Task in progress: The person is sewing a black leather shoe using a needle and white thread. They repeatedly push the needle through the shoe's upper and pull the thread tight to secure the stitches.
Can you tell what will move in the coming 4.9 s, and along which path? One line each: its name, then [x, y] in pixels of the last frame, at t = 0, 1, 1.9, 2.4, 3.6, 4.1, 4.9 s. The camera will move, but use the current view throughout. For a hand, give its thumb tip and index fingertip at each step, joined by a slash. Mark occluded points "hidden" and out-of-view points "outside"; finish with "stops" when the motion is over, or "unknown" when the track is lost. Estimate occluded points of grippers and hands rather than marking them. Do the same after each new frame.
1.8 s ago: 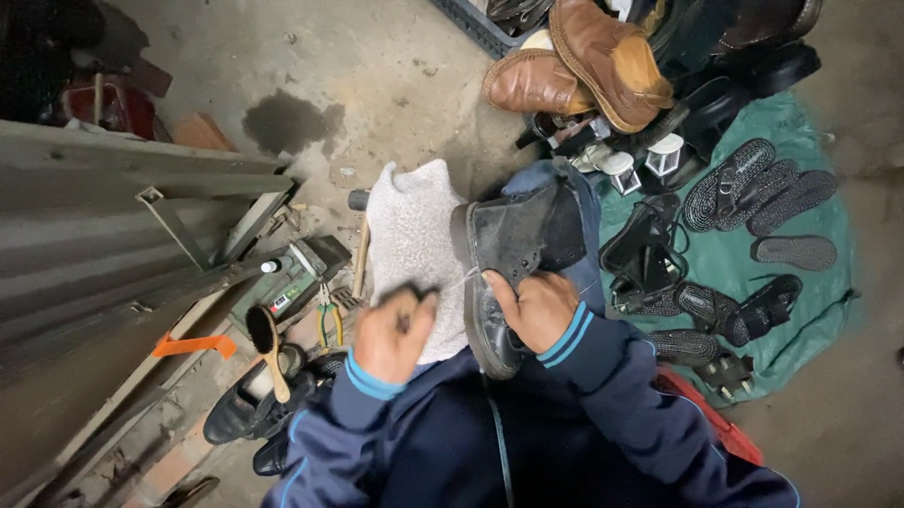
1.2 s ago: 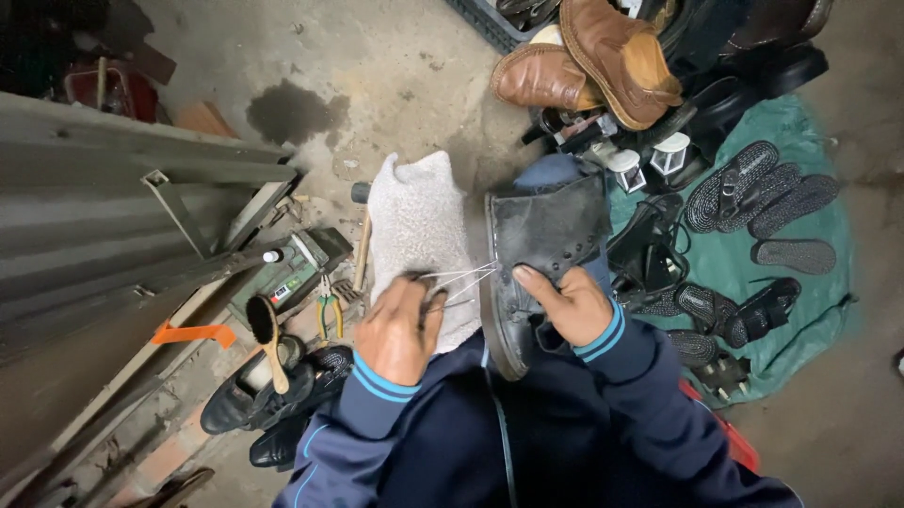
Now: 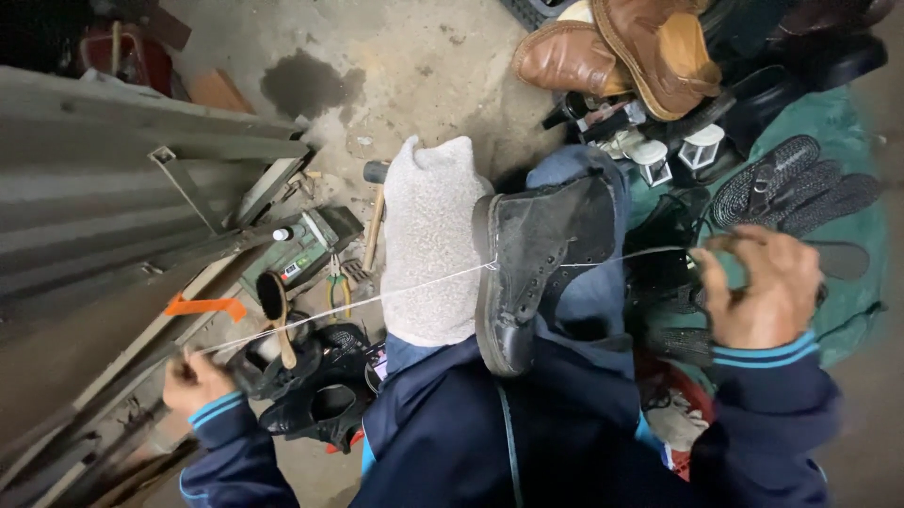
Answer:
black leather boot: [534, 261] [534, 261] [529, 266] [546, 243] [534, 244] [529, 245] [527, 239]
sewing needle (awl): [185, 360] [450, 308] [437, 305] [436, 286] [465, 270] [470, 266] [477, 261]
white thread: [438, 281] [475, 277] [473, 280] [473, 261] [482, 259] [482, 259] hidden
left hand: [189, 352]/[201, 354] [457, 294]/[462, 280] [436, 292]/[442, 282] [436, 310]/[447, 289] [451, 297]/[467, 275] [446, 290]/[472, 270] [474, 289]/[489, 274]
right hand: [694, 251]/[714, 252] [580, 298]/[592, 314] [555, 308]/[556, 273] [518, 270]/[521, 275] [507, 270]/[505, 272] [499, 262]/[506, 283] [506, 272]/[524, 307]

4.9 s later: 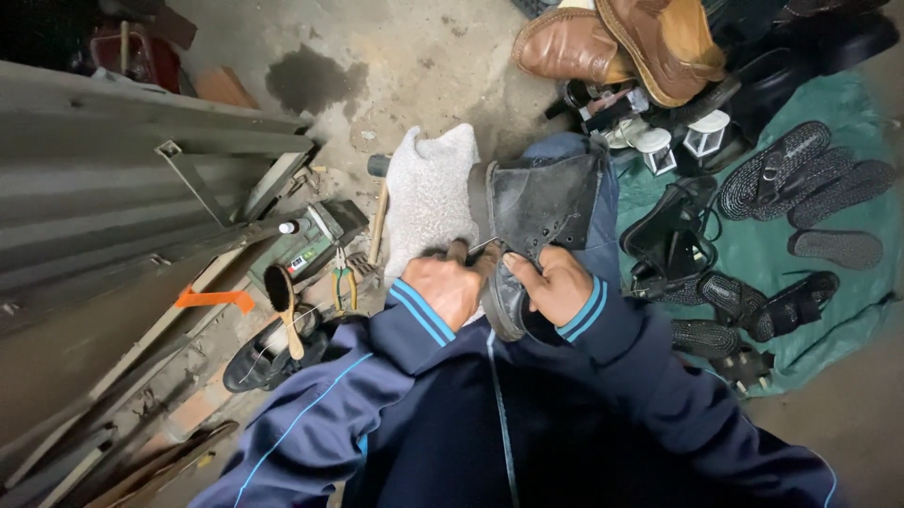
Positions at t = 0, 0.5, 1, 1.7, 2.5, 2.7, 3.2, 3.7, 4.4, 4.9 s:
sewing needle (awl): [483, 250] [492, 250] [477, 251] [468, 255] [474, 256] [477, 256] [475, 260] [431, 272] [480, 251] [390, 342]
white thread: hidden hidden [586, 245] [485, 252] [492, 251] [492, 250] [491, 254] [473, 254] [487, 246] [468, 253]
left hand: [480, 277]/[496, 263] [485, 272]/[501, 256] [472, 263]/[464, 268] [466, 266]/[457, 283] [473, 264]/[461, 279] [474, 262]/[470, 272] [479, 269]/[459, 260] [443, 280]/[408, 290] [472, 252]/[470, 257] [419, 340]/[392, 361]
right hand: [513, 261]/[531, 296] [510, 265]/[530, 305] [711, 234]/[735, 210] [609, 276]/[590, 286] [556, 260]/[562, 280] [549, 267]/[562, 282] [549, 269]/[551, 283] [544, 264]/[552, 264] [558, 257]/[564, 249] [554, 254]/[568, 272]

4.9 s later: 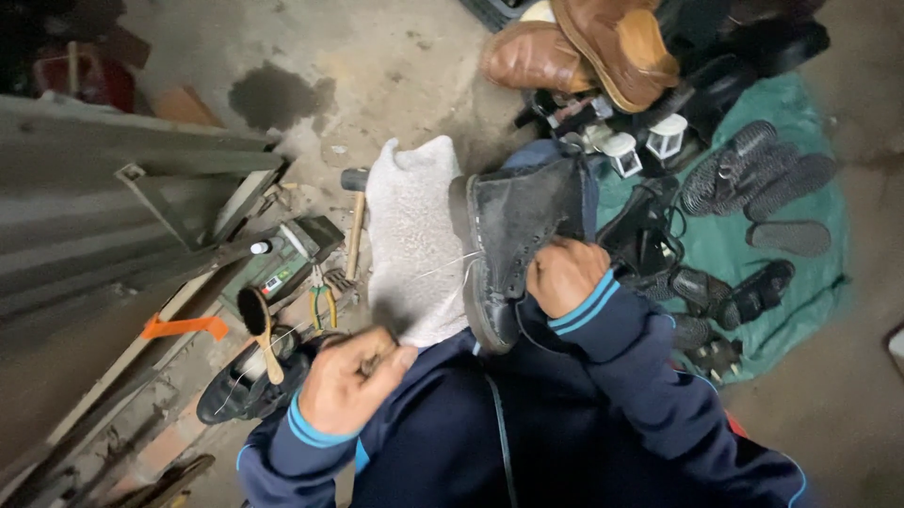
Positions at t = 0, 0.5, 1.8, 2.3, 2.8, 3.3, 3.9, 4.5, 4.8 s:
sewing needle (awl): [379, 358] [460, 323] hidden [334, 354] [410, 278] [445, 282] [323, 360] [360, 321] [469, 292]
white thread: [452, 264] [454, 270] [456, 269] [440, 283] [460, 260] [458, 263] [449, 279] [448, 275] [471, 265]
left hand: [409, 354]/[382, 378] [467, 329]/[454, 301] [433, 357]/[440, 367] [358, 348]/[348, 378] [430, 263]/[413, 278] [431, 288]/[446, 269] [317, 366]/[326, 367] [371, 308]/[376, 304] [453, 279]/[458, 275]
right hand: [535, 260]/[550, 277] [545, 251]/[563, 282] [531, 260]/[554, 282] [533, 266]/[555, 288] [650, 263]/[668, 258] [531, 268]/[542, 283] [576, 255]/[577, 253] [648, 221]/[636, 250] [635, 226]/[620, 236]

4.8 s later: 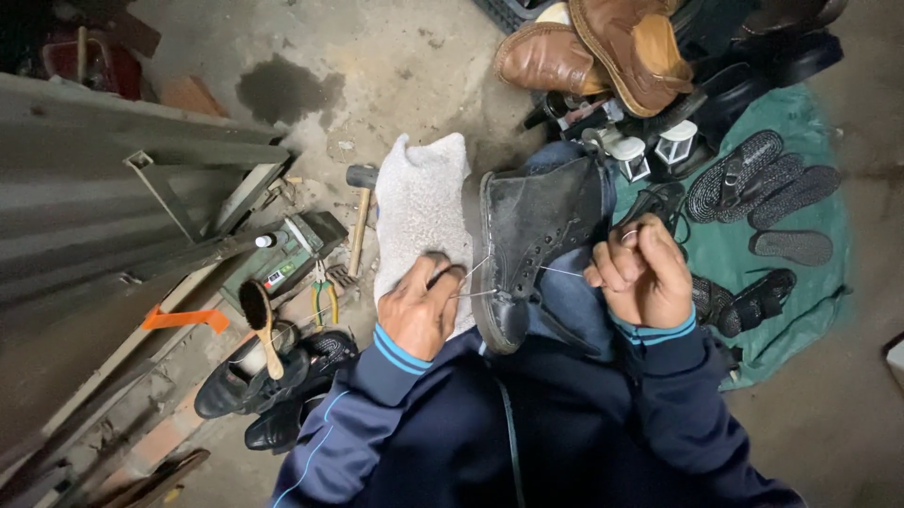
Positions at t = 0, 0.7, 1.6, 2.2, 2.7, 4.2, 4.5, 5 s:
black leather boot: [531, 246] [531, 246] [563, 257] [533, 242] [535, 243] [515, 236] [533, 241] [504, 256]
sewing needle (awl): [475, 294] [463, 303] [478, 321] [464, 285] [473, 277] [468, 267] [478, 269] [460, 273]
white thread: [477, 267] [478, 272] [495, 296] [478, 275] [482, 270] hidden hidden [570, 276]
left hand: [459, 280]/[464, 277] [452, 291]/[468, 278] [475, 310]/[486, 305] [454, 314]/[466, 291] [458, 307]/[471, 286] [470, 285]/[482, 274] [485, 281]/[475, 266] [460, 277]/[453, 275]
right hand: [645, 232]/[630, 242] [595, 286]/[590, 293] [542, 304]/[540, 305] [508, 285]/[505, 282] [504, 281]/[502, 279] [486, 275]/[508, 292] [495, 276]/[514, 293] [660, 245]/[649, 260]

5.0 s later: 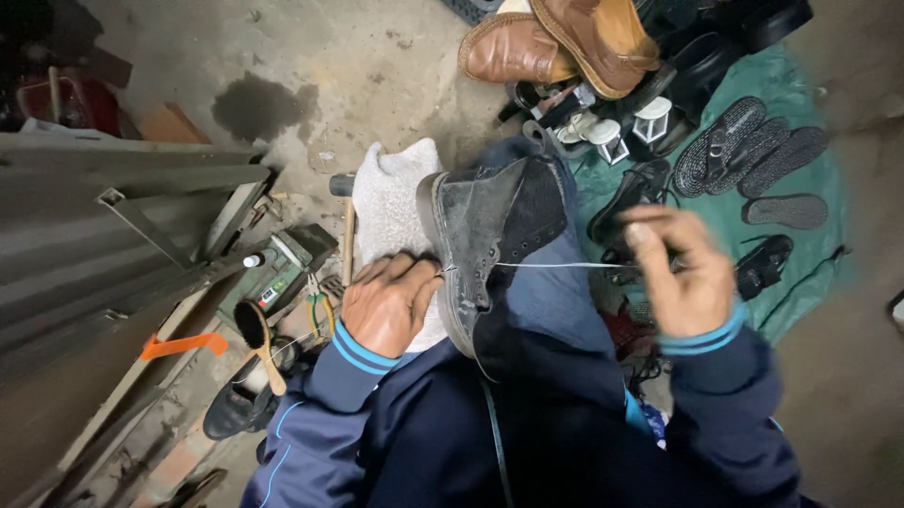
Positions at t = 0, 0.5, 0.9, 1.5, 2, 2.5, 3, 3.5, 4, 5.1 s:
black leather boot: [483, 251] [494, 248] [494, 243] [494, 246] [496, 244] [500, 242] [499, 243] [503, 246] [508, 237] [532, 236]
sewing needle (awl): [442, 272] [450, 266] [453, 262] [455, 263] [454, 262] [454, 264] [359, 299] [385, 281] [438, 294] [436, 285]
white thread: [551, 265] [460, 263] [461, 260] [463, 259] [462, 258] [462, 258] [423, 267] [455, 256] [456, 277] [458, 263]
left hand: [443, 277]/[436, 276] [447, 271]/[438, 275] [448, 267]/[442, 272] [450, 273]/[445, 275] [452, 271]/[447, 276] [450, 277]/[442, 279] [380, 307]/[344, 316] [401, 290]/[402, 291] [449, 302]/[453, 300] [446, 284]/[436, 264]
right hand: [636, 226]/[628, 241] [519, 251]/[520, 264] [587, 258]/[574, 271] [513, 260]/[535, 277] [514, 255]/[539, 277] [516, 268]/[514, 263] [511, 260]/[518, 257] [531, 258]/[531, 238] [504, 257]/[533, 283] [545, 269]/[537, 256]

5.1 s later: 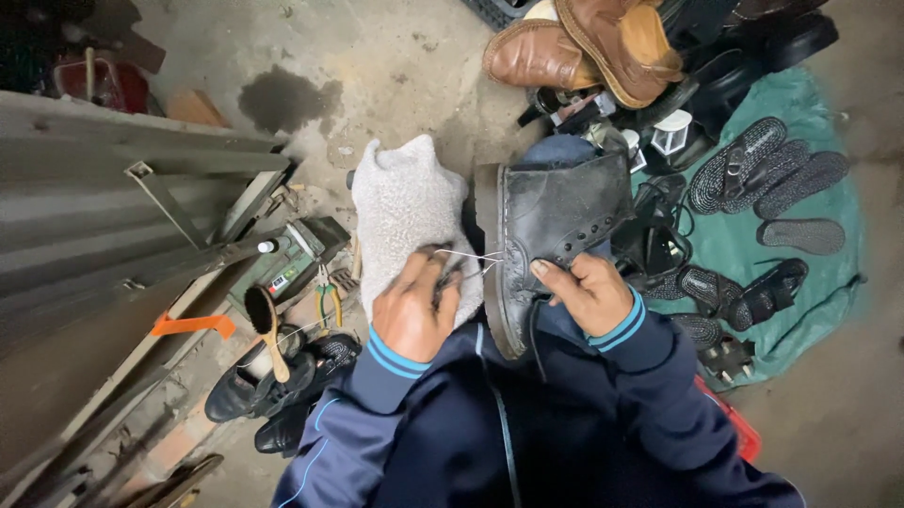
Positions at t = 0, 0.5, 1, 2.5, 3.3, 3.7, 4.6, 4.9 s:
black leather boot: [545, 240] [546, 242] [547, 239] [518, 245] [518, 245] [518, 245] [519, 249] [526, 246]
sewing needle (awl): [449, 278] [467, 306] [464, 274] [192, 440] [441, 291] [446, 291] [428, 289] [465, 285]
white thread: [472, 258] [484, 259] [480, 261] [445, 283] [463, 266] [463, 269] [462, 265] [475, 273]
left hand: [459, 277]/[450, 258] [482, 321]/[493, 290] [463, 280]/[454, 268] [200, 413]/[196, 420] [453, 297]/[448, 259] [446, 295]/[457, 274] [431, 303]/[441, 280] [449, 313]/[463, 294]
right hand: [557, 273]/[550, 260] [551, 269]/[546, 261] [551, 269]/[548, 257] [715, 204]/[738, 205] [591, 252]/[612, 273] [610, 227]/[593, 255] [501, 287]/[507, 261] [506, 287]/[508, 259]

